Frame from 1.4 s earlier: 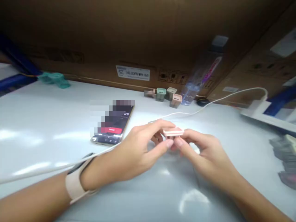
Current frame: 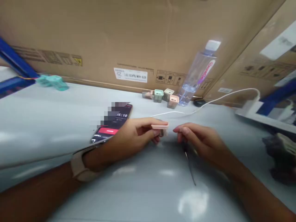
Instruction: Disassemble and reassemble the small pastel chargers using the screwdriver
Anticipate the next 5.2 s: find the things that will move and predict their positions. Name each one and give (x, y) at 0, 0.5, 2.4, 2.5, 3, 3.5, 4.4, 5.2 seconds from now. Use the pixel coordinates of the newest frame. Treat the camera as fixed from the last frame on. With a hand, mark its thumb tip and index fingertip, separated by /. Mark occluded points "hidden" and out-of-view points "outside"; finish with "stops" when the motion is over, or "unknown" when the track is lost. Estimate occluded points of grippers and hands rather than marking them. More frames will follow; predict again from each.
peach charger insert with cap: (160, 129) (163, 131) hidden (164, 131) (167, 143) (164, 140) (163, 129) (161, 124)
right hand: (178, 131)/(176, 145) (179, 128)/(173, 141) (183, 125)/(175, 132) (183, 124)/(176, 131) (165, 105)/(163, 113) (126, 82)/(127, 88) (168, 131)/(167, 132) (181, 127)/(176, 128)

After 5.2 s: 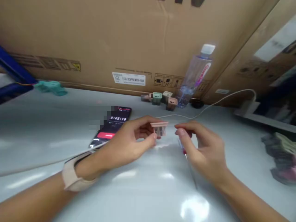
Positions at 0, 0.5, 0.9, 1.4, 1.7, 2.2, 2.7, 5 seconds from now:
peach charger insert with cap: (160, 128) (158, 135) (156, 141) (153, 150) (163, 147) (159, 152) (157, 155) (84, 90)
clear gray charger shell: (154, 125) (154, 125) (153, 128) (165, 156) (159, 167) (155, 165) hidden (88, 95)
right hand: (180, 131)/(175, 132) (178, 130)/(178, 137) (155, 139)/(158, 130) (158, 168)/(159, 151) (170, 160)/(166, 135) (159, 159)/(156, 157) (155, 168)/(151, 161) (180, 139)/(188, 153)

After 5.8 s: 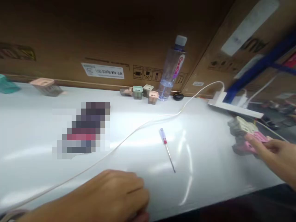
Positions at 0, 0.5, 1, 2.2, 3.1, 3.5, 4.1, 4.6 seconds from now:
pink charger insert with cap: hidden (222, 136) (140, 131) (157, 127) (154, 145) (144, 130) (144, 133) (143, 135)
clear gray charger shell: hidden (212, 138) (131, 136) (139, 139) (140, 124) stops

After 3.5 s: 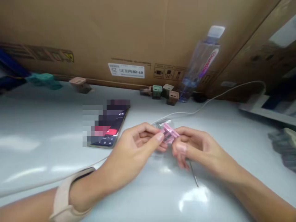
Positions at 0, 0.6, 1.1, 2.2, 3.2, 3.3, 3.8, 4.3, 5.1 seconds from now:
pink charger insert with cap: (169, 133) (167, 136) (166, 138) (167, 141) (167, 145) (167, 146) (165, 146) (163, 139) (161, 137)
left hand: (174, 136)/(168, 139) (170, 141)/(167, 134) (172, 143)/(173, 142) (164, 150)/(173, 147) (166, 155)/(173, 150) (165, 155)/(173, 150) (164, 154)/(171, 149) (165, 147)/(169, 145) (165, 140)/(169, 139)
right hand: (171, 143)/(169, 147) (164, 144)/(168, 149) (165, 143)/(169, 154) (170, 149)/(168, 154) (171, 154)/(169, 158) (171, 155)/(168, 157) (171, 153)/(172, 163) (169, 144)/(165, 146) (172, 142)/(170, 142)

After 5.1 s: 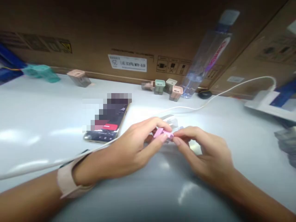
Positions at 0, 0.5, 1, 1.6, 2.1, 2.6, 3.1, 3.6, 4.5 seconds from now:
pink charger insert with cap: (164, 134) (161, 135) (161, 137) (160, 135) (158, 134) (160, 135) (161, 138) (154, 136) (157, 136)
left hand: (169, 136)/(172, 136) (165, 133)/(168, 141) (165, 133)/(166, 143) (163, 131)/(164, 140) (161, 131)/(163, 141) (162, 129)/(165, 139) (162, 131)/(166, 142) (156, 128)/(158, 139) (158, 128)/(162, 139)
right hand: (175, 139)/(174, 139) (172, 141)/(170, 141) (173, 146)/(164, 141) (171, 143)/(164, 138) (169, 143)/(162, 138) (170, 138)/(168, 136) (173, 143)/(165, 143) (173, 132)/(172, 138) (178, 132)/(180, 136)

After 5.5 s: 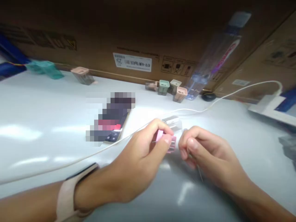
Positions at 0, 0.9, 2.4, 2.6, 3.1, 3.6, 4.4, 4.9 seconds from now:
pink charger insert with cap: (167, 140) (166, 139) (169, 136) (172, 135) (173, 137) (174, 139) (176, 144) (177, 142)
left hand: (171, 133)/(172, 143) (172, 132)/(172, 140) (174, 132)/(176, 130) (175, 132)/(176, 129) (173, 133)/(174, 131) (176, 134)/(181, 135) (175, 136)/(183, 142) (180, 138)/(182, 139)
right hand: (183, 139)/(185, 154) (178, 137)/(176, 150) (171, 147)/(167, 151) (176, 144)/(170, 143) (174, 145)/(169, 139) (176, 146)/(170, 144) (177, 154)/(177, 154) (179, 151)/(176, 144)

